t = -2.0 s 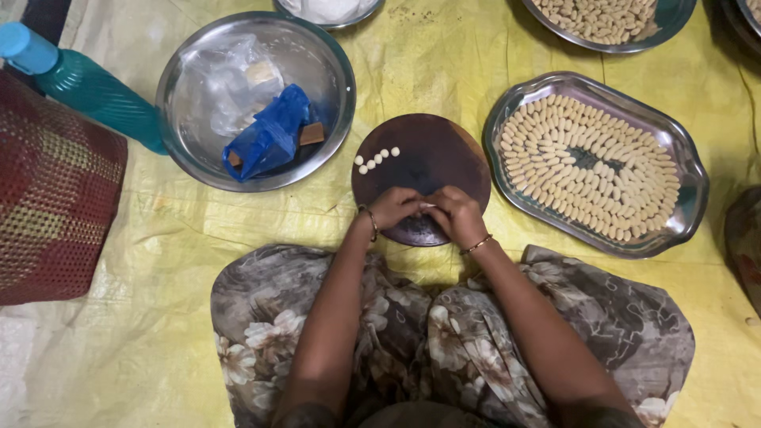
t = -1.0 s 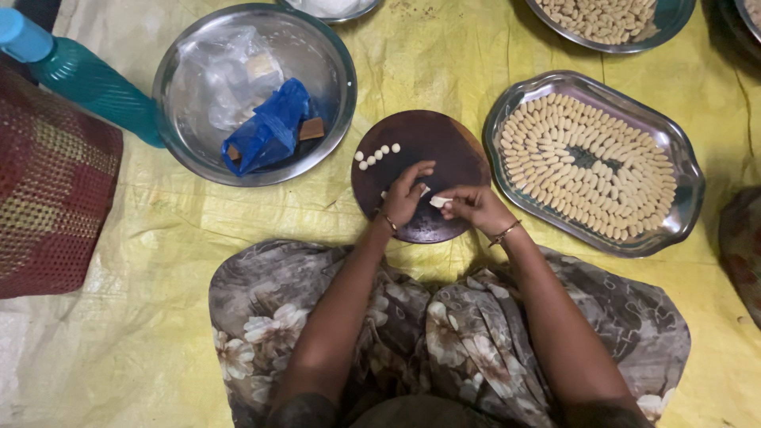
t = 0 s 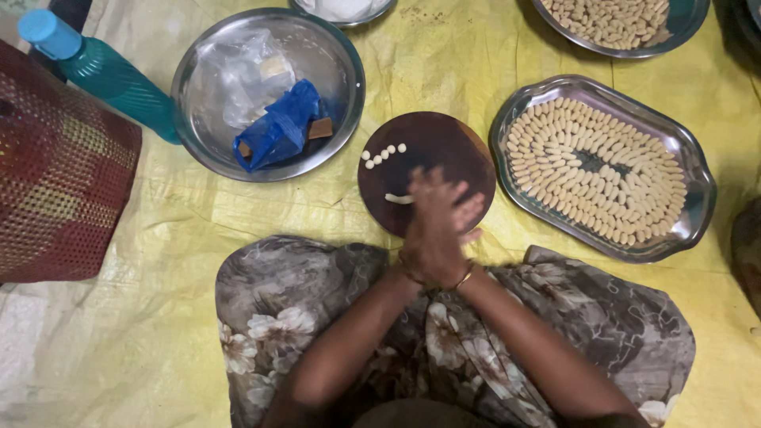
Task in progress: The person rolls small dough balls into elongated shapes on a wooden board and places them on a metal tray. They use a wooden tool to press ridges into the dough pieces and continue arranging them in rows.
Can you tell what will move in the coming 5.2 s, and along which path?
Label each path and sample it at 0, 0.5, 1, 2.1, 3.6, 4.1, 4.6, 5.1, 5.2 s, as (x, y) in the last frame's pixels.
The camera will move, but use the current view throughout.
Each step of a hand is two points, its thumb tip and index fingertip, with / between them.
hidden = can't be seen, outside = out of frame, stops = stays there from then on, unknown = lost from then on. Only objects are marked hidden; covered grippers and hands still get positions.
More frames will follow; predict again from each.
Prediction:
dough rope: (400, 199) (400, 199) (400, 199) (400, 199) (400, 199) (400, 199) (416, 196) (432, 208) (434, 208)
left hand: (419, 201)/(454, 186) (417, 218)/(467, 200) (434, 215)/(466, 199) (419, 203)/(459, 193) (363, 158)/(373, 144) (357, 163)/(369, 145) (404, 184)/(410, 167) (432, 205)/(433, 204) (431, 204)/(433, 206)
right hand: (444, 185)/(474, 174) (391, 268)/(381, 214) (416, 254)/(407, 205) (404, 225)/(401, 189) (437, 198)/(438, 184) (439, 200)/(438, 185) (428, 211)/(425, 193) (435, 211)/(432, 201) (435, 209)/(435, 199)

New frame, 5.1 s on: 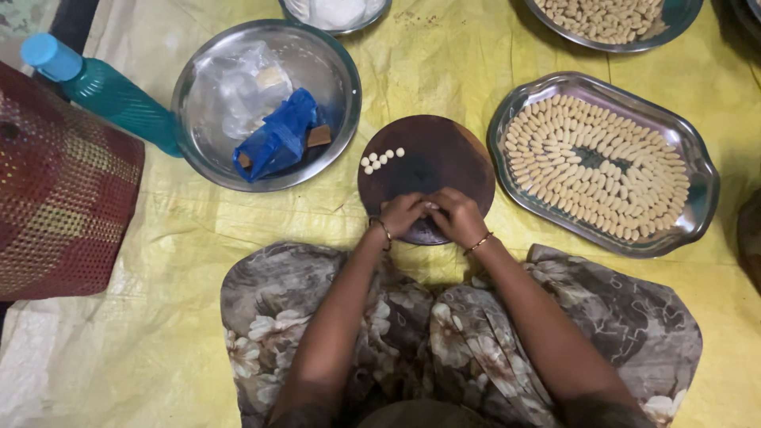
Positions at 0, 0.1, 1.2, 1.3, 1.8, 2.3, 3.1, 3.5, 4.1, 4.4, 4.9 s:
dough rope: (426, 207) (428, 206) (414, 193) (409, 189) hidden hidden (414, 192) stops
small dough ball: hidden hidden (443, 212) (442, 205) (414, 213) hidden hidden hidden hidden hidden hidden
left hand: (428, 204)/(430, 203) (428, 203)/(430, 205) (418, 195)/(418, 192) (415, 190)/(418, 182) (409, 176)/(425, 164) (388, 191)/(428, 171) (408, 208)/(464, 194) (414, 203)/(456, 187) (417, 203)/(424, 201) (381, 150)/(382, 155) (379, 151)/(387, 141)
right hand: (430, 209)/(427, 200) (429, 208)/(428, 198) (438, 216)/(436, 210) (441, 212)/(439, 205) (424, 211)/(420, 204) (397, 207)/(414, 170) (385, 261)/(384, 207) (396, 240)/(394, 191) (434, 193)/(439, 171) (427, 203)/(431, 182) (429, 204)/(429, 183)

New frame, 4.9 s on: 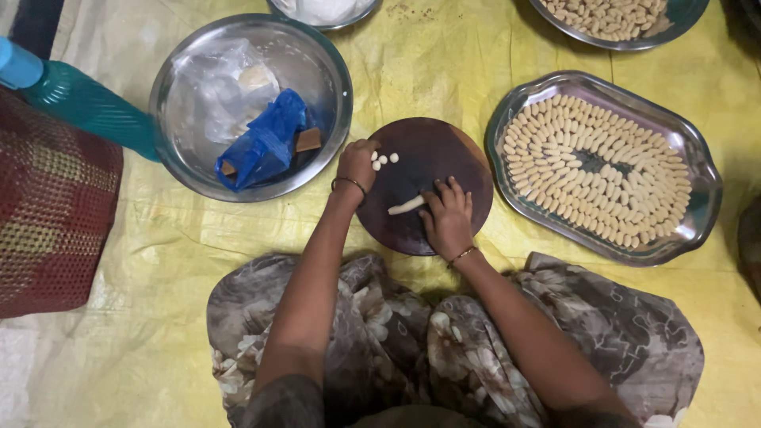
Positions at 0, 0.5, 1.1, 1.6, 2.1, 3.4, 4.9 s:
dough rope: (407, 206) (407, 206) (407, 206) (407, 206) (407, 206) (416, 195) (425, 220)
left hand: (370, 158)/(378, 148) (377, 183)/(382, 169) (410, 292)/(399, 282) (425, 311)/(408, 295) (428, 307)/(407, 291) (416, 198)/(416, 195) (414, 219)/(415, 222)
right hand: (423, 215)/(423, 194) (435, 214)/(440, 186) (443, 260)/(442, 249) (427, 313)/(417, 309) (428, 319)/(417, 314) (411, 200)/(410, 189) (432, 229)/(427, 221)

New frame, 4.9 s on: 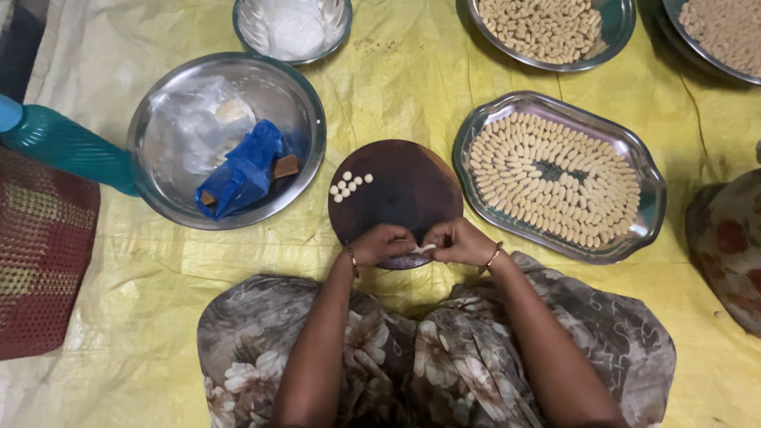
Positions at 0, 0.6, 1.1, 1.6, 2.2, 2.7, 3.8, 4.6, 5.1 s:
dough rope: (423, 248) (406, 208) stops
left hand: (412, 248)/(413, 250) (397, 206)/(401, 194) (401, 219)/(431, 202) (412, 234)/(438, 210) (402, 229)/(437, 211) (396, 223)/(443, 211) (396, 214)/(400, 223) (398, 223)/(402, 218) (401, 230)/(404, 232)
right hand: (431, 257)/(425, 249) (418, 229)/(417, 224) (392, 257)/(387, 229) (383, 286)/(377, 235) (378, 289)/(368, 241) (371, 287)/(362, 238) (420, 216)/(425, 199) (406, 232)/(402, 214) (410, 235)/(410, 225)

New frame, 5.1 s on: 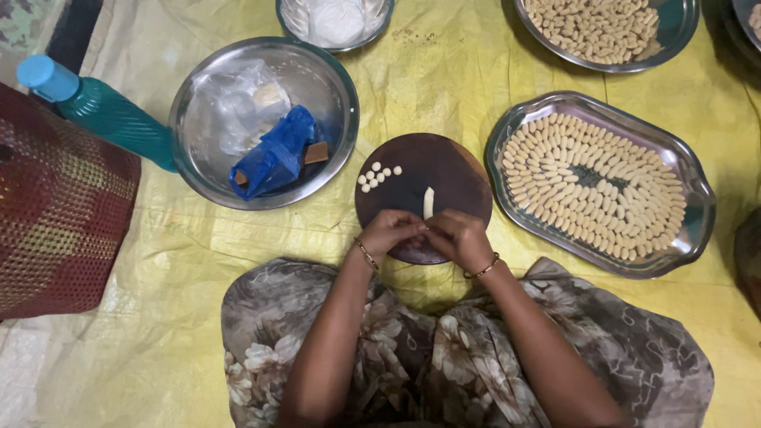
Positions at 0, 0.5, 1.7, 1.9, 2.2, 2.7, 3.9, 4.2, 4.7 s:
small dough ball: (376, 166) (376, 166) (376, 166) (376, 166) (376, 166) (376, 166) (416, 209) (417, 215) hidden
small dough ball: (423, 224) (407, 203) (408, 208) (411, 186) (394, 146) hidden (382, 160) stops
left hand: (421, 228)/(423, 230) (402, 206)/(406, 207) (406, 200)/(414, 212) (392, 192)/(400, 199) (376, 187)/(375, 183) (369, 185)/(368, 179) (416, 205)/(421, 210) (417, 212)/(420, 217) (389, 193)/(392, 194)
right hand: (429, 233)/(429, 224) (442, 211)/(444, 207) (409, 217)/(411, 200) (414, 191)/(411, 179) (400, 152)/(397, 142) (393, 156)/(386, 150) (422, 212)/(418, 201) (422, 218)/(422, 211) (440, 206)/(441, 204)

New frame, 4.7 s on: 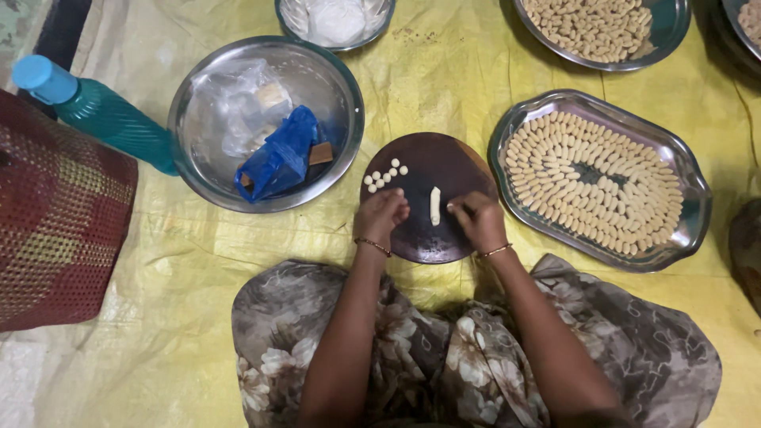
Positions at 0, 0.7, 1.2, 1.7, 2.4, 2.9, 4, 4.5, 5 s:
dough rope: (435, 206) (435, 206) (435, 206) (441, 205) (454, 236) (452, 231) hidden hidden (447, 209)
left hand: (400, 195)/(401, 197) (380, 161)/(380, 171) (391, 171)/(384, 159) (416, 185)/(412, 177) (442, 232)/(443, 235) (439, 229)/(440, 232) (421, 197)/(443, 189) (407, 218)/(457, 201) (397, 224)/(446, 206)
right hand: (452, 208)/(453, 206) (440, 227)/(436, 222) (442, 226)/(439, 223) (445, 216)/(446, 209) (452, 240)/(448, 227) (452, 237)/(450, 228) (442, 228)/(443, 219) (424, 251)/(419, 214) (403, 304)/(393, 244)

